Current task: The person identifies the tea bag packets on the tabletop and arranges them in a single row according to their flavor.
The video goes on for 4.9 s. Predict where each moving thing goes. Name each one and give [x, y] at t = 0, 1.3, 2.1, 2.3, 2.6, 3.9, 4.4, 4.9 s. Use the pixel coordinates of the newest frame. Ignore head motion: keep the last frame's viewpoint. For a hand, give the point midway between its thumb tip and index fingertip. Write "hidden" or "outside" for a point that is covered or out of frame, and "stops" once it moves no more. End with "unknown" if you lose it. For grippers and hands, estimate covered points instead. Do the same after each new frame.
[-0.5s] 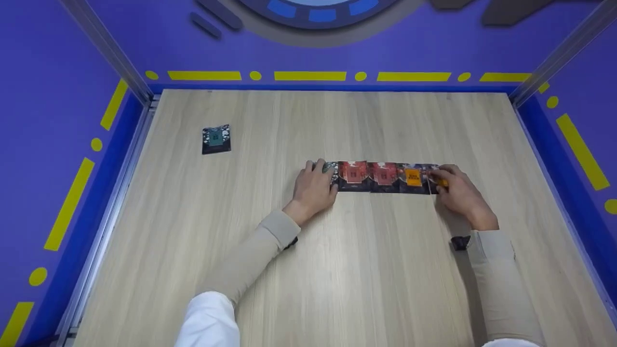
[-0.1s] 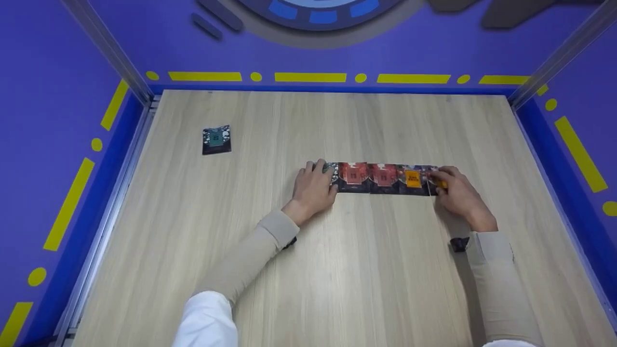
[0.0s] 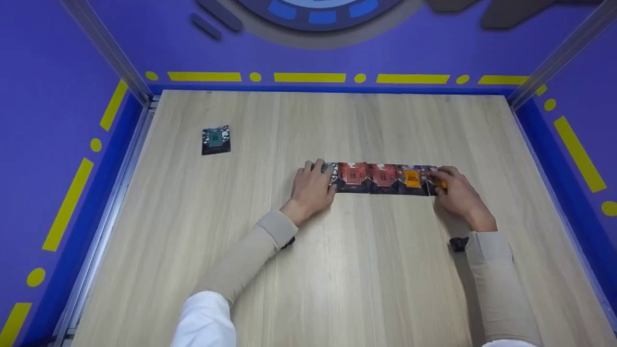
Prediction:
teal and black tea bag packet: [216, 140] [216, 140] [216, 139] [216, 139] [216, 140] [228, 151] [239, 158] [250, 163]
left hand: [336, 180] [264, 142] [228, 139] [228, 139] [227, 141] [242, 154] [252, 161] [263, 166]

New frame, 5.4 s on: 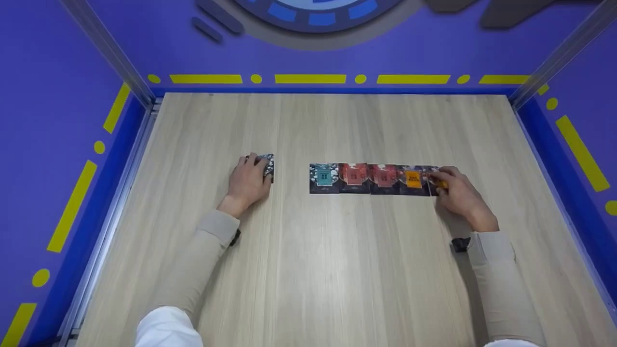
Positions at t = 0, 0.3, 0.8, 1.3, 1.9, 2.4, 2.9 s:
teal and black tea bag packet: [259, 169] [263, 170] [272, 173] [281, 174] [290, 177] [295, 178] [298, 178]
left hand: [272, 171] [276, 173] [284, 175] [293, 176] [303, 177] [308, 179] [309, 179]

